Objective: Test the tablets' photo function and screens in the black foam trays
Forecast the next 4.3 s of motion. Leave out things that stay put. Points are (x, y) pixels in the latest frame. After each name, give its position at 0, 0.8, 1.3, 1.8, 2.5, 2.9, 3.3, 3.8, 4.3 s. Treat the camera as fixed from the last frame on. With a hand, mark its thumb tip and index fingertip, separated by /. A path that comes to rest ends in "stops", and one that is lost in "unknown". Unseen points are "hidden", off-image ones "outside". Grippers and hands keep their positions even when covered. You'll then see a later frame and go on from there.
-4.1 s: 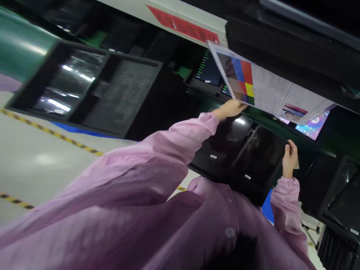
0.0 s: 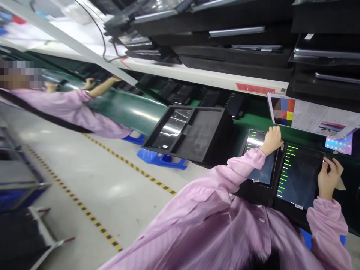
black tablet with white label: (298, 177) (298, 177) (298, 177) (298, 177) (298, 177) (298, 177) (298, 177) (298, 177) (309, 163)
left hand: (279, 139)/(278, 132) (245, 151)/(241, 145) (253, 166)/(245, 148) (253, 163)/(247, 149) (257, 157)/(247, 148) (259, 153)/(247, 145) (253, 165)/(245, 153) (258, 174)/(246, 157) (273, 188)/(266, 161)
right hand: (325, 162)/(323, 158) (324, 162)/(325, 159) (326, 161)/(327, 157) (321, 178)/(325, 171) (323, 170)/(326, 165) (324, 174)/(316, 170) (306, 177)/(317, 169) (309, 174)/(317, 170) (342, 176)/(334, 166)

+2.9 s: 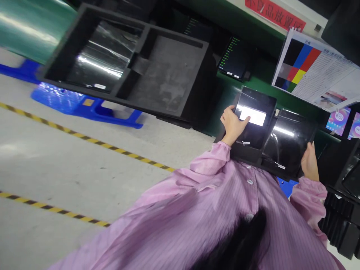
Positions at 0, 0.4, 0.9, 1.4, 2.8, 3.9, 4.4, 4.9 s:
black tablet with white label: (253, 119) (253, 119) (253, 119) (253, 119) (253, 119) (255, 126) (268, 145) (293, 126)
black tablet with white label: (289, 141) (289, 141) (289, 141) (303, 131) (309, 121) (277, 167) stops
left hand: (247, 118)/(234, 107) (240, 129)/(231, 115) (244, 138)/(232, 120) (267, 150)/(261, 125) (275, 161)/(262, 125) (248, 84)/(247, 96) (260, 89)/(256, 105) (267, 158)/(262, 118)
right hand: (308, 142)/(300, 139) (292, 144)/(300, 138) (294, 141)/(299, 139) (328, 143)/(319, 136) (335, 145)/(326, 130) (290, 119)/(284, 121) unknown

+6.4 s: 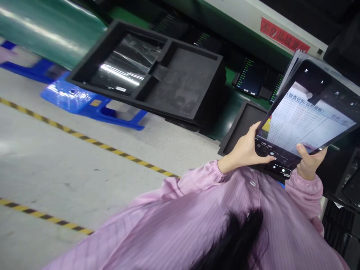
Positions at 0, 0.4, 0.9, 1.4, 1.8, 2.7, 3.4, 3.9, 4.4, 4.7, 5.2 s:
black tablet with white label: (307, 116) (304, 118) (270, 140) (252, 133) stops
small off-white block: (313, 154) (313, 154) (313, 154) (313, 154) (312, 152) (307, 156) (292, 147) (271, 140) (320, 148) (309, 156) (308, 157)
left hand: (273, 160)/(263, 120) (273, 161)/(262, 123) (241, 128)/(247, 141) (226, 131)/(232, 138) (246, 159)/(246, 150) (273, 173)/(277, 167) (243, 160)/(246, 156) (234, 157)/(239, 151) (261, 131)/(267, 129) (265, 130)/(266, 129) (261, 128)/(265, 129)
right hand: (296, 144)/(315, 132) (296, 145)/(316, 130) (316, 150)/(346, 132) (290, 171)/(308, 154) (308, 153)/(318, 147) (305, 159)/(309, 155) (289, 150)/(288, 147) (269, 142)/(268, 139) (315, 150)/(320, 145) (308, 155)/(309, 152) (287, 137)/(302, 133)

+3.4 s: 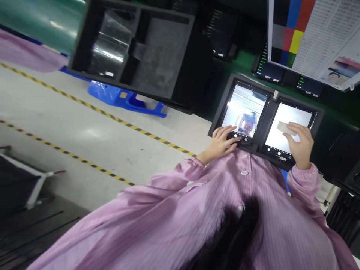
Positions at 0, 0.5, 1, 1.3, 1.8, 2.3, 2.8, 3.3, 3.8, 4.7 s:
black foam tray with two slots: (267, 124) (267, 124) (267, 124) (267, 124) (267, 124) (267, 124) (267, 124) (267, 124) (266, 124) outside
black tablet with white label: (244, 114) (244, 114) (244, 114) (244, 114) (244, 114) (244, 114) (244, 114) (244, 114) (243, 114) outside
black tablet with white label: (289, 133) (289, 133) (289, 133) (289, 133) (289, 133) (289, 133) (289, 133) (289, 133) (286, 132) (64, 13)
small off-white block: (287, 128) (261, 120) (331, 130) (316, 139) (316, 140) stops
left hand: (236, 143)/(241, 138) (226, 139)/(232, 133) (255, 111)/(263, 108) (262, 109)/(263, 108) (255, 107)/(261, 108) (229, 114)/(244, 113) (237, 123)/(251, 123) (233, 116)/(241, 110) (219, 125)/(216, 127) unknown
right hand: (283, 131)/(283, 128) (261, 123)/(260, 119) (324, 132)/(332, 126) (315, 138)/(317, 134) (288, 117)/(308, 111) (285, 120)/(308, 113) (284, 128)/(312, 113) (295, 135)/(312, 114) (308, 142)/(312, 140) (155, 57)/(178, 57)

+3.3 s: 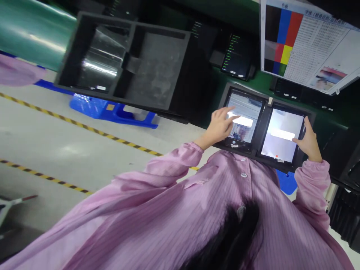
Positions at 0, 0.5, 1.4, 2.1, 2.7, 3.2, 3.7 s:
black foam tray with two slots: (263, 127) (263, 128) outside (149, 48) hidden hidden hidden
black tablet with white label: (241, 120) (240, 121) outside hidden hidden hidden hidden
black tablet with white label: (282, 135) (283, 135) (81, 41) (145, 44) hidden hidden hidden
left hand: (230, 123)/(238, 117) (217, 132)/(214, 134) unknown
right hand: (291, 137)/(305, 116) (304, 143)/(307, 140) (153, 71)/(175, 70) (323, 121)/(324, 118) (326, 111)/(328, 108) (329, 115)/(332, 116) (343, 97)/(346, 93)

